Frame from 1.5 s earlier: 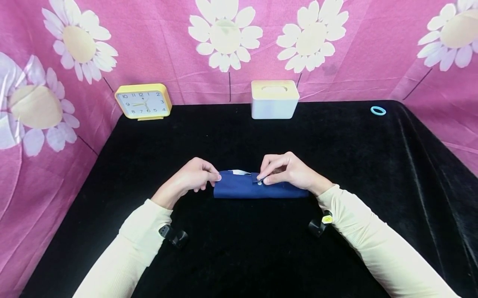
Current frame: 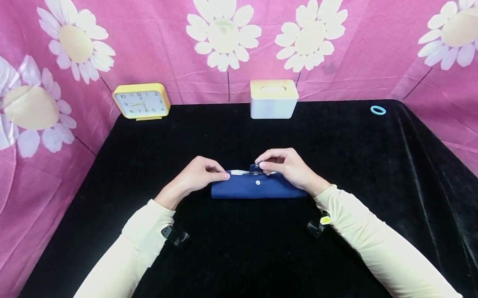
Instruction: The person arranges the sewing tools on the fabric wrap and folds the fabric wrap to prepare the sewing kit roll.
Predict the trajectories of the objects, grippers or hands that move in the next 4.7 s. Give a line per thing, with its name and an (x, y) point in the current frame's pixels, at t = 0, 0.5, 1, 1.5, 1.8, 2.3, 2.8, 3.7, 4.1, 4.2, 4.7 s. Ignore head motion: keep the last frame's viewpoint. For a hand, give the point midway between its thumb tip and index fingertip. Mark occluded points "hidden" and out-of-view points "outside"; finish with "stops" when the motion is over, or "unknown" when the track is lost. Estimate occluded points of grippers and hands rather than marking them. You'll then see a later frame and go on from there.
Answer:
right hand: (263, 163) (266, 159) (264, 174) (265, 186) (264, 186) (259, 181) (256, 181) stops

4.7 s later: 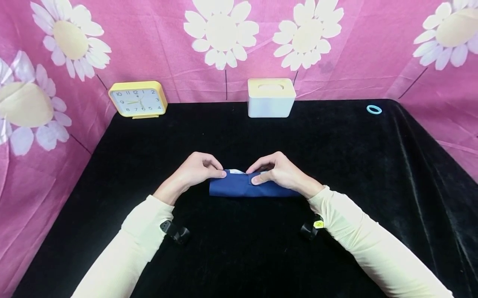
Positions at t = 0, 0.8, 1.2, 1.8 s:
right hand: (254, 177) (255, 170) (256, 168) unknown

